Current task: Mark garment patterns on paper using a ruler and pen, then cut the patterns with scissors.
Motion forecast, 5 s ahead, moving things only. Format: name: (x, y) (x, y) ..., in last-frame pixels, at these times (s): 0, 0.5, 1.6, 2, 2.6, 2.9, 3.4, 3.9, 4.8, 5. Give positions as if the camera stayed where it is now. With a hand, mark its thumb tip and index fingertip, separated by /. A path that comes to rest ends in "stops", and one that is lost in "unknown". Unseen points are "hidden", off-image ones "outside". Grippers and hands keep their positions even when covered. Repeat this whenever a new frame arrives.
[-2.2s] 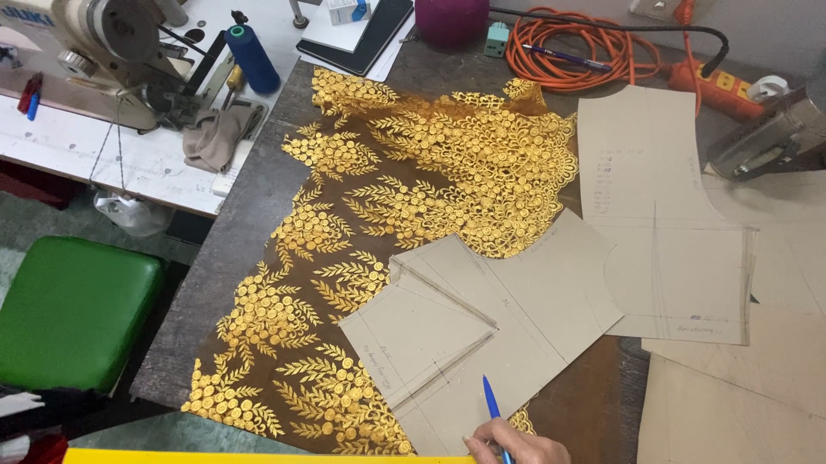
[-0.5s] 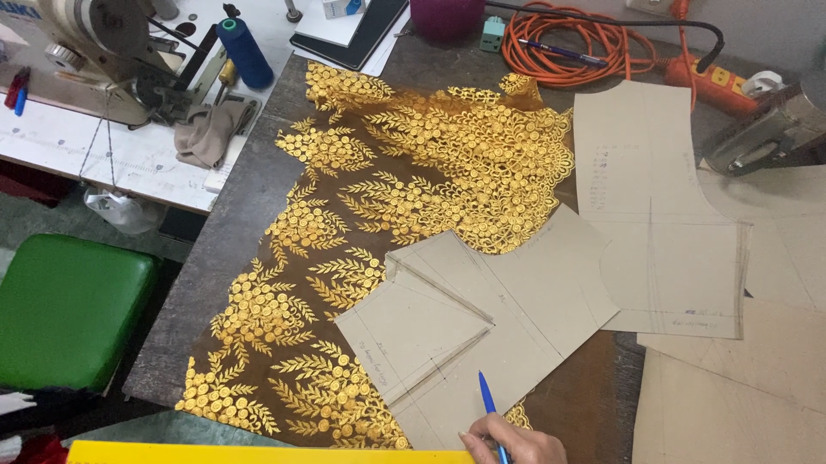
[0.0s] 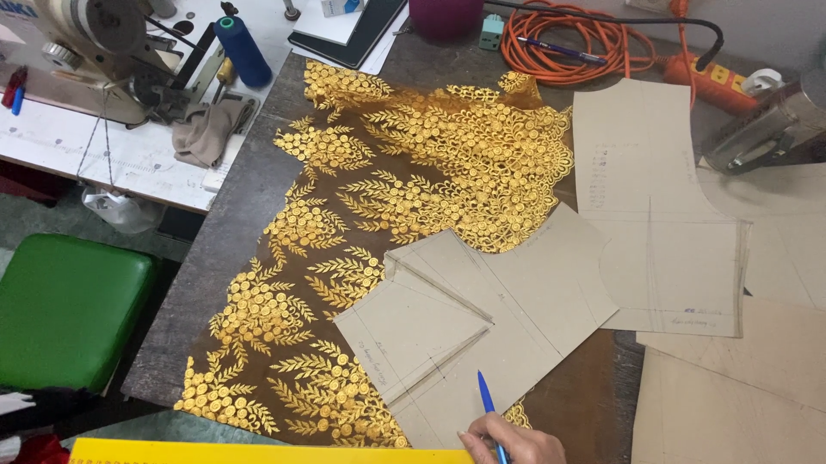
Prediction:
yellow ruler: hidden (317, 400) (317, 428) (325, 432) (299, 342) (278, 340) (286, 339) (203, 255) (367, 261) (391, 262)
blue ballpoint pen: (492, 415) (517, 401) (519, 407) (527, 404) (702, 394) (688, 404) (684, 402) (684, 402) (715, 456) outside
right hand: (464, 433)/(474, 447) (486, 405)/(492, 413) (489, 400)/(494, 405) (498, 394)/(499, 397) (670, 375)/(692, 358) (661, 389)/(681, 375) (655, 389)/(671, 378) (655, 388)/(669, 376) (697, 430)/(698, 419) outside/(711, 463)

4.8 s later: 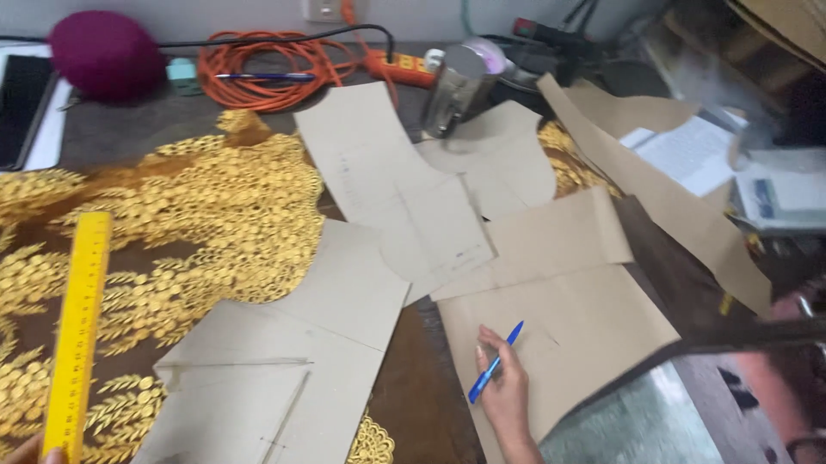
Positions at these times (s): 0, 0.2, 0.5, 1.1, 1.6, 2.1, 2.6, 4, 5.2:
yellow ruler: (121, 392) (166, 369) (305, 376) (458, 350) (417, 376) (407, 377) (436, 357) stops
blue ballpoint pen: (496, 362) (514, 394) (553, 393) (614, 299) (548, 204) (577, 213) (650, 224) (602, 268) (576, 242)
brown pattern paper with dart lines: (549, 316) (549, 316) (549, 316) (549, 316) (539, 314) (545, 321) (576, 298) (493, 295) (456, 327)
right hand: (479, 351)/(478, 341) (501, 377)/(496, 369) (546, 370)/(532, 363) (609, 293)/(600, 284) (553, 226)/(556, 212) (593, 220)/(587, 222) (659, 229)/(652, 230) (602, 268)/(605, 263) (593, 255)/(589, 252)

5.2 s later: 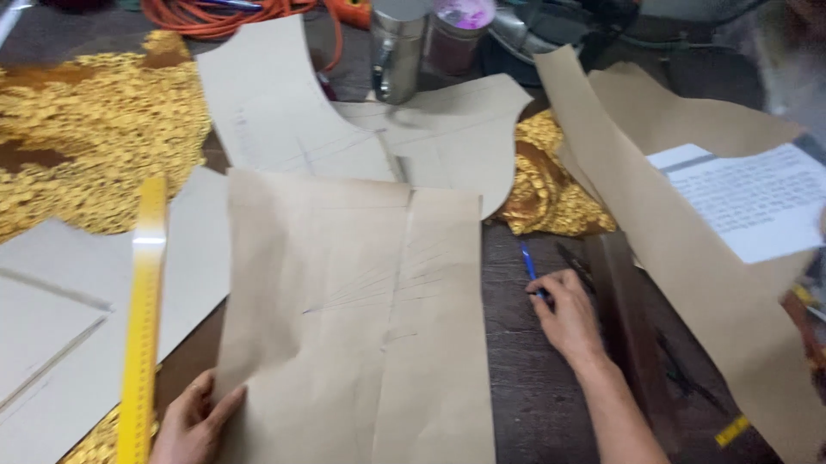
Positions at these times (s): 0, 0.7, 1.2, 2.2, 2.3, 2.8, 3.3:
blue ballpoint pen: (533, 275) (540, 290) stops
brown pattern paper with dart lines: (355, 329) (323, 317) (317, 315) (335, 332) (334, 335) (338, 333) (289, 310)
dark tailor scissors: (674, 367) (674, 367) (674, 367) (639, 341) (640, 342) (698, 337) (546, 369)
dark brown flat strip: (632, 329) (621, 298) (577, 322) (599, 351) stops
left hand: (242, 388)/(244, 372) (229, 394)/(223, 376) (223, 399)/(217, 382) (225, 397)/(228, 382) (229, 404)/(227, 390) (240, 345)/(249, 359) (195, 394)/(214, 392)
right hand: (535, 298)/(530, 291) (612, 341)/(649, 323) (580, 366)/(609, 343) (652, 379)/(656, 324) (654, 378)/(660, 329) (681, 394)/(719, 363) (528, 414)/(537, 395)

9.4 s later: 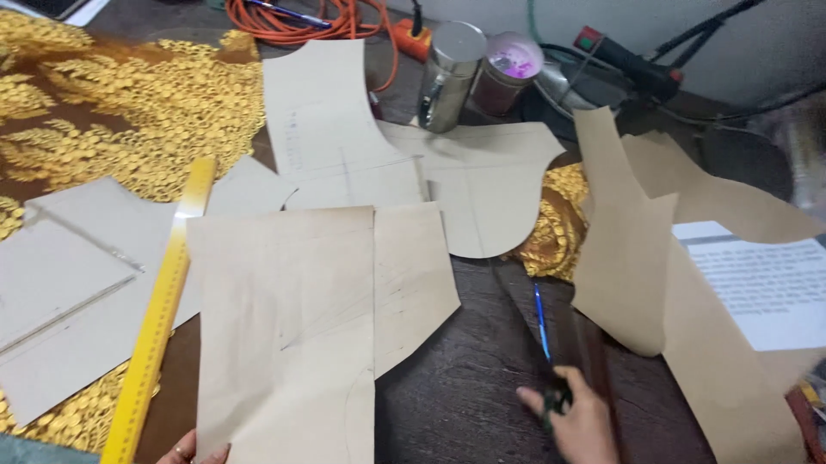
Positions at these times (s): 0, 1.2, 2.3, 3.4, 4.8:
brown pattern paper with dart lines: (310, 335) (328, 356) (323, 345) (324, 341) (347, 352)
dark tailor scissors: (542, 361) (498, 401) stops
left hand: (227, 447)/(221, 425) (226, 459)/(238, 428) (385, 370)/(372, 320) (381, 364)/(370, 328) (244, 379)/(226, 362)
right hand: (523, 393)/(547, 376) (446, 350)/(447, 317) (421, 348)/(411, 307) (454, 316)/(466, 300) (478, 333)/(474, 320)

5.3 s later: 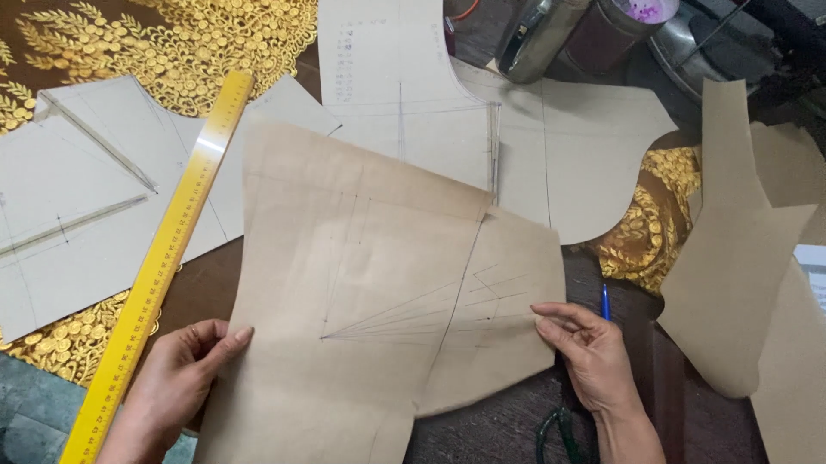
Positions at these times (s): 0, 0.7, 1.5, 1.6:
left hand: (247, 328)/(246, 353) (251, 331)/(243, 316) (264, 340)/(250, 303) (263, 341)/(251, 302)
right hand: (539, 326)/(538, 309) (528, 325)/(526, 310) (483, 344)/(494, 356) (484, 341)/(500, 364)

